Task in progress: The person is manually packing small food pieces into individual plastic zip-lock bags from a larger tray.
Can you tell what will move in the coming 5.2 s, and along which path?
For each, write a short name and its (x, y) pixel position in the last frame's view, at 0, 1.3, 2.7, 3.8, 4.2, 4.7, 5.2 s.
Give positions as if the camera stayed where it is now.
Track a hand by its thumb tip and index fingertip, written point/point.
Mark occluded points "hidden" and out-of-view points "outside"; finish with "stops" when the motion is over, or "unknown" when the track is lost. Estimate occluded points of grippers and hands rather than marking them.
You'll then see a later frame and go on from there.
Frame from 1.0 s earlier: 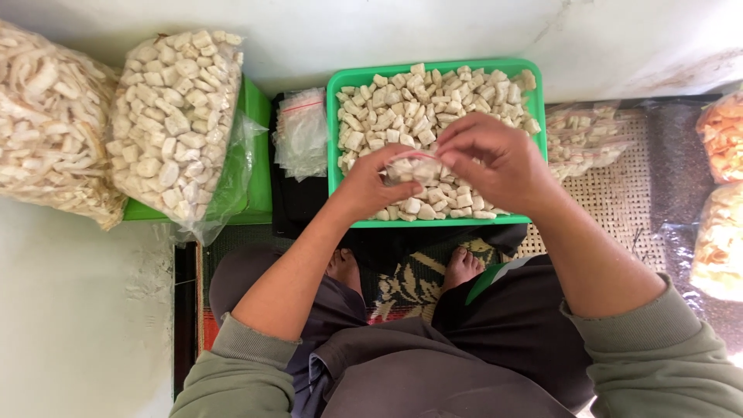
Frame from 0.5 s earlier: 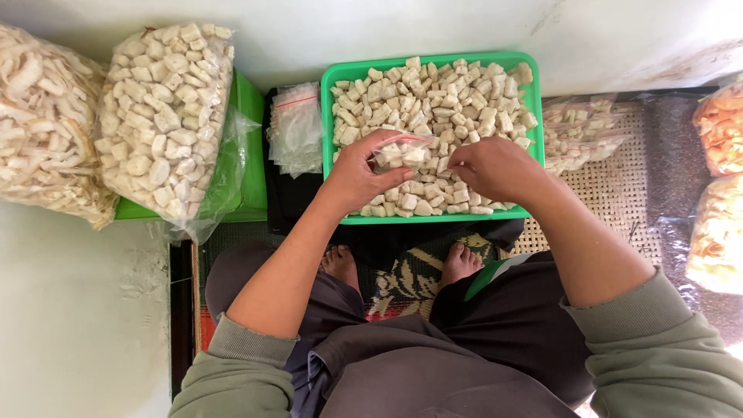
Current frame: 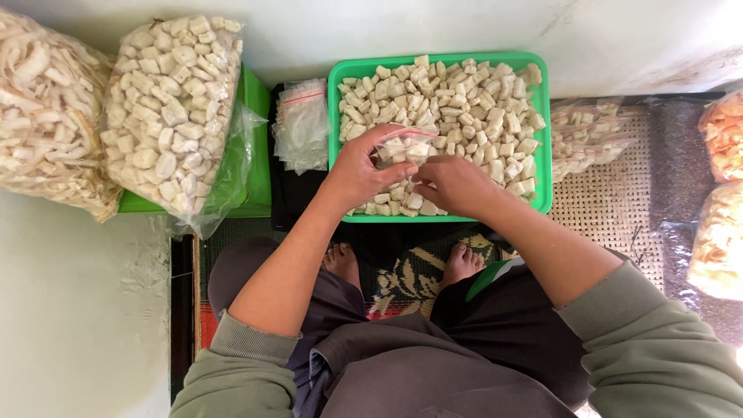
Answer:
small clear zip-lock bag of snack pieces: (405, 147) (398, 146) (420, 175) (422, 171) (420, 171) (410, 195) (418, 174)
left hand: (417, 168)/(410, 132) (410, 165)/(403, 129) (425, 197)/(427, 163) (429, 190)/(430, 156) (416, 165)/(422, 149) (404, 164)/(422, 170) (430, 208)/(433, 158)
right hand: (419, 189)/(423, 184) (408, 185)/(419, 169) (442, 172)/(441, 166) (448, 170)/(443, 166) (447, 174)/(442, 164) (434, 184)/(429, 178) (442, 170)/(443, 167)

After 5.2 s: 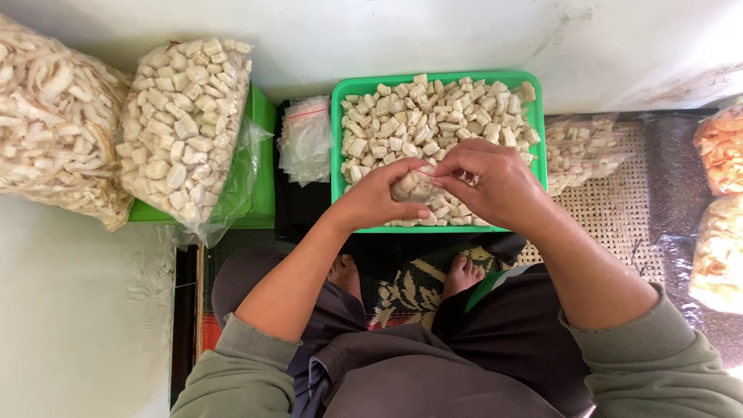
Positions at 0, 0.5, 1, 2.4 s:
small clear zip-lock bag of snack pieces: (417, 185) (418, 185) (416, 182) (415, 201)
left hand: (429, 217)/(432, 170) (425, 209)/(426, 174) (424, 203)/(428, 168) (417, 190)/(418, 186)
right hand: (440, 181)/(441, 178) (453, 191)/(447, 182) (447, 192)/(442, 185) (449, 198)/(426, 193)

